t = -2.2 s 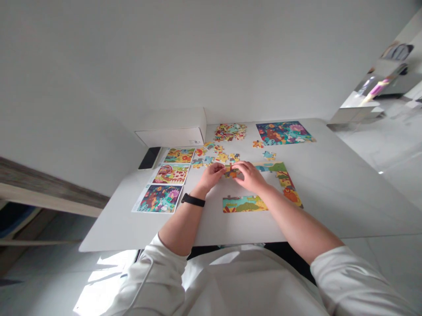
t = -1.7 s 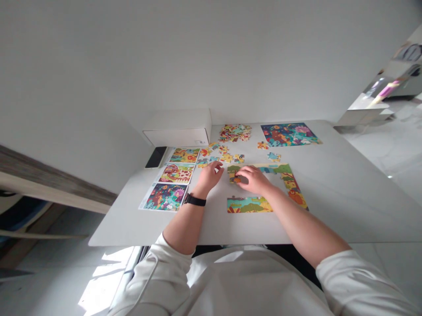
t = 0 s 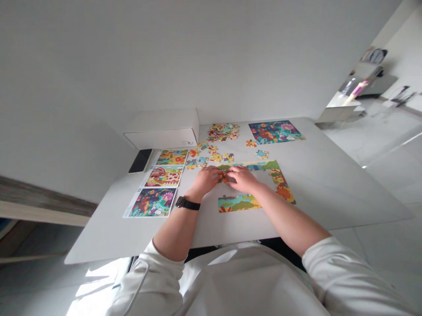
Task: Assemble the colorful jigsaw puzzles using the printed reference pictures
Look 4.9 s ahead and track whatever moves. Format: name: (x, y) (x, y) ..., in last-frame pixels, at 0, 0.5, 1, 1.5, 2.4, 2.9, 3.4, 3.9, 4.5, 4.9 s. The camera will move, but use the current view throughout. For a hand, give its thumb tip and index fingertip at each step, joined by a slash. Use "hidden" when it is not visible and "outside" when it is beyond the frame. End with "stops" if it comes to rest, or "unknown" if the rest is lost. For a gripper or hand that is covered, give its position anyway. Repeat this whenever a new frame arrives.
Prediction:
gray and turquoise puzzle piece: (192, 163) (192, 163) (192, 163) (192, 163) (192, 163) (193, 166) (193, 168) (199, 170) (222, 178) (228, 179)
left hand: (220, 176)/(223, 174) (219, 176)/(224, 176) (182, 158)/(184, 155) (184, 161)/(187, 157) (188, 169)/(188, 163) (196, 170)/(190, 169) (197, 173)/(190, 170) (197, 178)/(196, 165) (219, 177)/(216, 167) (219, 167)/(218, 165)
right hand: (227, 183)/(224, 178) (229, 182)/(224, 177) (240, 161)/(237, 160) (254, 154)/(252, 154) (249, 159)/(247, 160) (246, 161)/(244, 163) (244, 162)/(244, 164) (244, 163)/(243, 165) (233, 174)/(230, 170) (232, 175)/(233, 175)

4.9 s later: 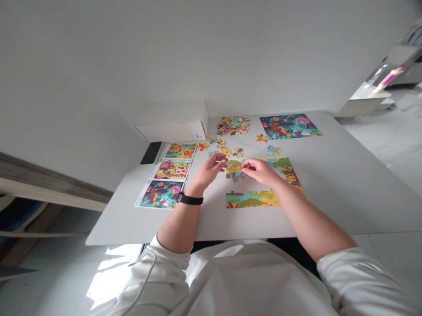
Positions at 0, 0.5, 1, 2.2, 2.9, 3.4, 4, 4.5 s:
gray and turquoise puzzle piece: (237, 175) (233, 169) (232, 176) (231, 187) stops
left hand: (228, 162)/(226, 159) (233, 167)/(228, 168) (233, 169)/(227, 171) (230, 183)/(225, 182) (228, 181)/(232, 174) (228, 180)/(233, 175) (230, 178)/(233, 174) (234, 190)/(236, 170)
right hand: (241, 171)/(241, 170) (241, 168)/(239, 164) (238, 179)/(233, 174) (237, 190)/(231, 184) (237, 189)/(232, 185) (238, 188)/(232, 184) (237, 187)/(233, 185) (275, 168)/(271, 160)

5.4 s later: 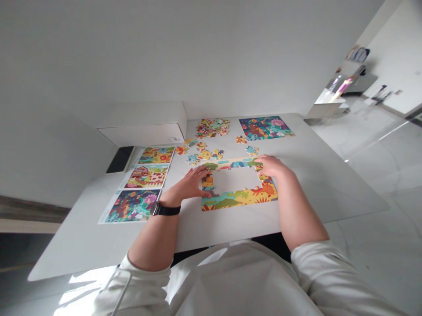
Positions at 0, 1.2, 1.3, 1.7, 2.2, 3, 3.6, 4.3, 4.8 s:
red and yellow puzzle piece: (181, 150) (181, 150) (181, 150) (181, 150) (181, 148) (181, 152) (193, 153) (232, 165) (238, 171)
left hand: (210, 196)/(212, 172) (200, 171)/(202, 172) (198, 171)/(201, 171) (193, 165)/(194, 163) (184, 152)/(178, 149) (182, 159)/(182, 148) (194, 151)/(188, 151) (228, 165)/(224, 162) (236, 170)/(228, 169)
right hand: (259, 173)/(252, 165) (241, 165)/(236, 160) (246, 159)/(242, 154) (240, 163)/(235, 161) (264, 141)/(262, 138) (262, 142)/(258, 140) (246, 150)/(243, 145) (234, 162)/(232, 159) (240, 170)/(237, 165)

